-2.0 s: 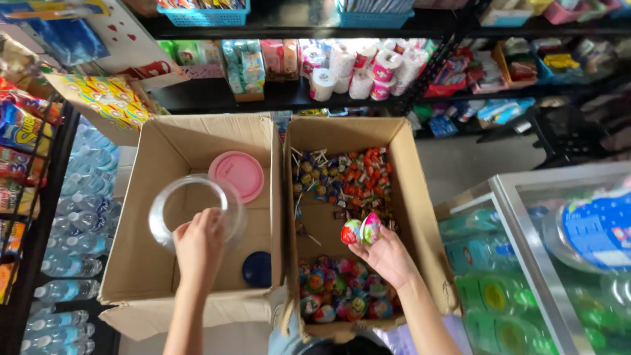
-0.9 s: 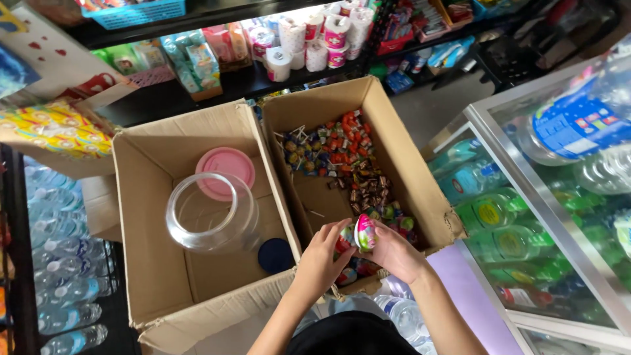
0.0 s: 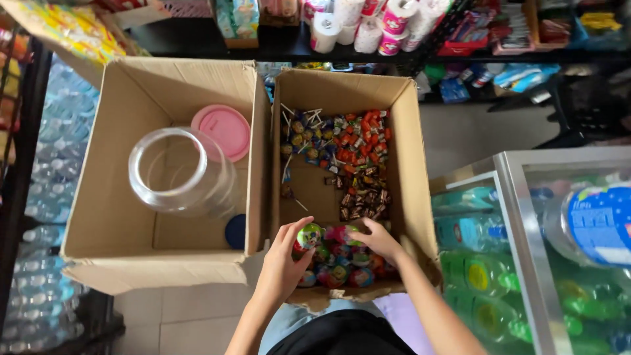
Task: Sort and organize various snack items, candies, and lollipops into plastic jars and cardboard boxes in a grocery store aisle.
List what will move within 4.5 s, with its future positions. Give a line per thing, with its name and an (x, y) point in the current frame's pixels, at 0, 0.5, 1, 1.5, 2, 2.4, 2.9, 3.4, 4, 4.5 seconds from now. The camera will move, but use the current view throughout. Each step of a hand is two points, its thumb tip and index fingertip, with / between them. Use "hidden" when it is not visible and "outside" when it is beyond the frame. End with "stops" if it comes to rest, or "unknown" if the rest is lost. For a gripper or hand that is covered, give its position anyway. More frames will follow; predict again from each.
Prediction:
red and green egg candy: (309, 237) (322, 242) (321, 222) (320, 208) stops
pink and green egg candy: (350, 235) (365, 218) (374, 207) (377, 212) (376, 227) hidden hidden hidden hidden hidden
light blue egg candy: hidden hidden hidden hidden (338, 226) (316, 227) (327, 239) hidden hidden hidden
green foil egg candy: hidden hidden hidden hidden hidden hidden hidden hidden (327, 232) (178, 156)
orange and teal egg candy: hidden hidden hidden hidden hidden hidden hidden hidden (353, 212) (305, 191)
left hand: (312, 251)/(310, 218) (337, 251)/(326, 224) (318, 223)/(318, 206) (340, 237)/(342, 224) (338, 239)/(332, 221) (320, 236)/(309, 218) (332, 253)/(328, 233) (338, 278)/(336, 257) (334, 256)/(322, 222) (168, 171)/(146, 149)
right hand: (350, 234)/(353, 223) (365, 212)/(358, 208) (377, 199)/(371, 198) (371, 212)/(374, 203) (381, 236)/(380, 219) (374, 244)/(372, 232) (358, 232)/(357, 212) (351, 240)/(350, 217) (350, 218)/(354, 204) (306, 196)/(310, 182)

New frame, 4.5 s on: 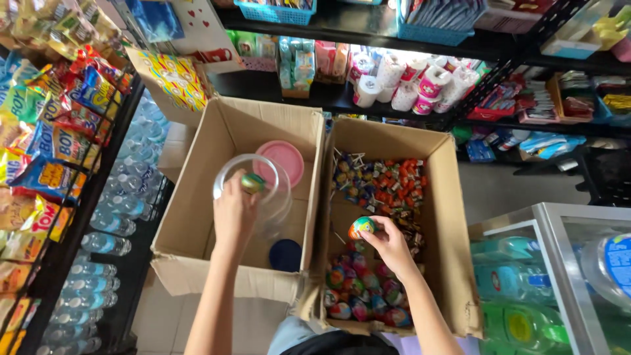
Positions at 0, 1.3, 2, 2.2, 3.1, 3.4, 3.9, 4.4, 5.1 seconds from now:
green foil egg candy: (252, 183) hidden (255, 229) stops
orange and teal egg candy: (362, 228) (386, 242) hidden hidden hidden hidden hidden hidden hidden
orange and white egg candy: hidden hidden hidden hidden (372, 254) (367, 256) (362, 253) stops
left hand: (256, 193)/(244, 173) (327, 225)/(332, 209) (369, 266)/(375, 257) (366, 280)/(372, 271) (379, 265)/(375, 243) (372, 268)/(368, 243) (369, 265)/(363, 242) (366, 264)/(359, 242) (364, 264)/(356, 242)
right hand: (363, 232)/(366, 220) (381, 241)/(380, 236) (411, 276)/(404, 263) (415, 274)/(407, 260) (371, 305)/(370, 298) (361, 315)/(363, 298) (346, 315)/(346, 292) (385, 286)/(379, 265) (365, 290)/(359, 266)

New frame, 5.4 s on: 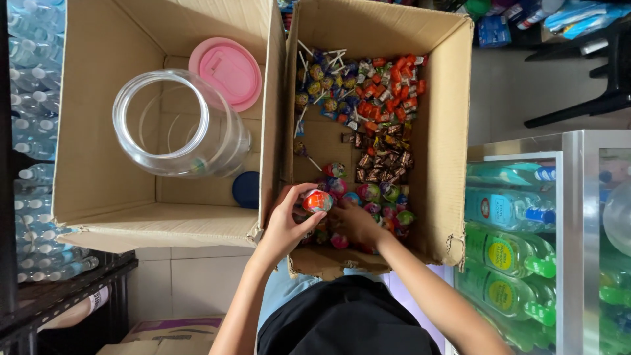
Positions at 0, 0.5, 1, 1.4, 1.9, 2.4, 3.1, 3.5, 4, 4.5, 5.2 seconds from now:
orange and white egg candy: (317, 201) (309, 187) (309, 186) (309, 186) (307, 186) (308, 185) (314, 188) (330, 194) (314, 199) stops
left hand: (324, 215)/(316, 188) (317, 200)/(304, 174) (316, 197)/(303, 173) (316, 198)/(303, 174) (314, 196)/(300, 172) (315, 197)/(301, 172) (323, 201)/(308, 176) (338, 205)/(325, 181) (319, 211)/(304, 185) stops
right hand: (337, 233)/(327, 212) (335, 223)/(327, 214) (343, 218)/(336, 199) (336, 205)/(331, 178) (308, 200)/(303, 182) (321, 194)/(317, 176) (365, 168)/(365, 160) (386, 208)/(382, 198) (373, 210)/(369, 187) (364, 196)/(366, 178) (377, 243)/(362, 212)

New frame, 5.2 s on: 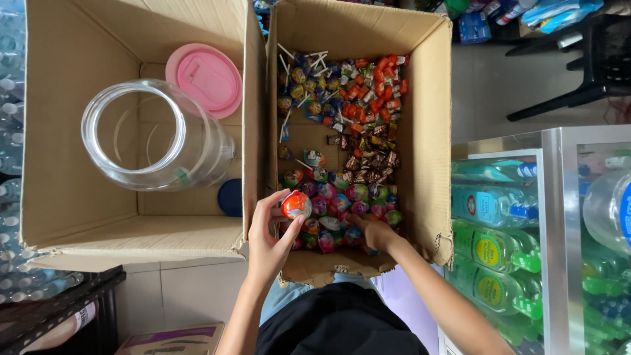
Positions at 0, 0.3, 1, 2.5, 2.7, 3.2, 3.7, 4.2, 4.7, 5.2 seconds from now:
orange and white egg candy: (296, 205) (295, 204) (296, 204) (285, 186) (285, 186) (328, 155) (328, 172) (317, 176) (313, 185) (283, 184)
left hand: (302, 219)/(286, 191) (302, 218)/(286, 191) (303, 218)/(287, 191) (298, 196)/(271, 174) (300, 197)/(274, 176) (338, 167)/(325, 140) (338, 182)/(326, 157) (325, 186)/(313, 163) (314, 198)/(317, 176) (325, 213)/(327, 207)
right hand: (367, 243)/(350, 213) (357, 238)/(350, 219) (319, 244)/(313, 225) (344, 169)/(349, 154) (356, 172)/(357, 159) (351, 233)/(351, 212) (342, 220)/(348, 213) (370, 231)/(360, 226) (356, 236)/(352, 218) (358, 234)/(363, 208)

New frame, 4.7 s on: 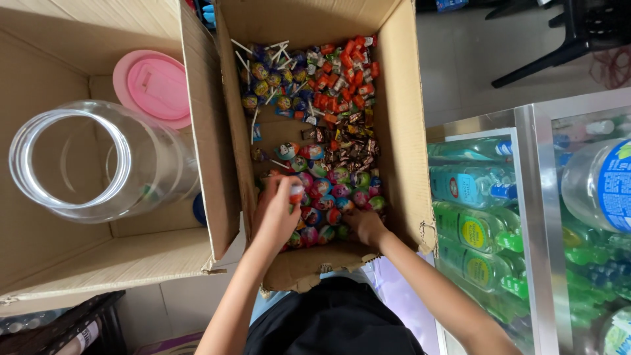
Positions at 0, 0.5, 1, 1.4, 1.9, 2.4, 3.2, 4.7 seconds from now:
orange and white egg candy: (294, 191) (268, 189) hidden hidden hidden hidden hidden hidden
lime green and purple egg candy: hidden (348, 220) (365, 215) (369, 197) (307, 142) (140, 101) (159, 147) (159, 147)
blue and red egg candy: hidden hidden hidden hidden (124, 140) (150, 162) (184, 191) (184, 191)
left hand: (295, 207)/(295, 184) (314, 214)/(316, 208) (344, 216)/(344, 210) (338, 237)/(341, 217) (78, 204)/(25, 187) (71, 212)/(49, 194) (152, 261)/(151, 249) (328, 230)/(325, 210)
right hand: (349, 234)/(343, 216) (349, 235)/(351, 207) (360, 229)/(370, 205) (355, 219)/(365, 200) (268, 194)/(273, 159) (57, 173)/(46, 130) (305, 181)/(307, 168) (367, 196)/(371, 171)

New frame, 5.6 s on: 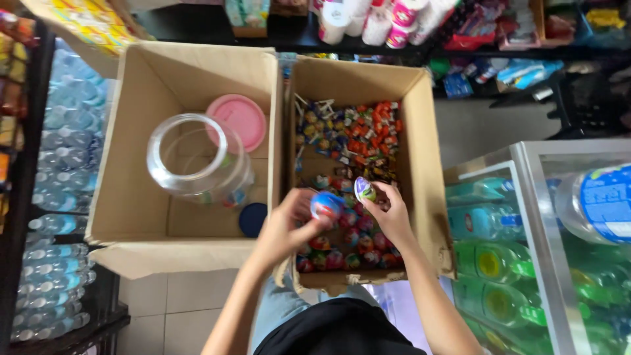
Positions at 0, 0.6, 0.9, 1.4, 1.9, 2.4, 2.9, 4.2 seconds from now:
blue and red egg candy: (327, 206) (222, 164) hidden hidden hidden (203, 178) stops
purple and white egg candy: (365, 190) (303, 171) (237, 137) hidden hidden hidden hidden hidden
left hand: (324, 221)/(314, 200) (205, 153)/(189, 148) (192, 149)/(183, 138) (147, 169)/(141, 153) (282, 195)/(286, 181) (360, 220)/(362, 209) (368, 223)/(368, 212) (343, 194)/(346, 188)
right hand: (364, 201)/(373, 186) (306, 183)/(308, 163) (241, 154)/(243, 128) (219, 150)/(219, 133) (363, 176)/(360, 169) (398, 216)/(393, 206) (380, 222)/(379, 211) (384, 261)/(380, 253)

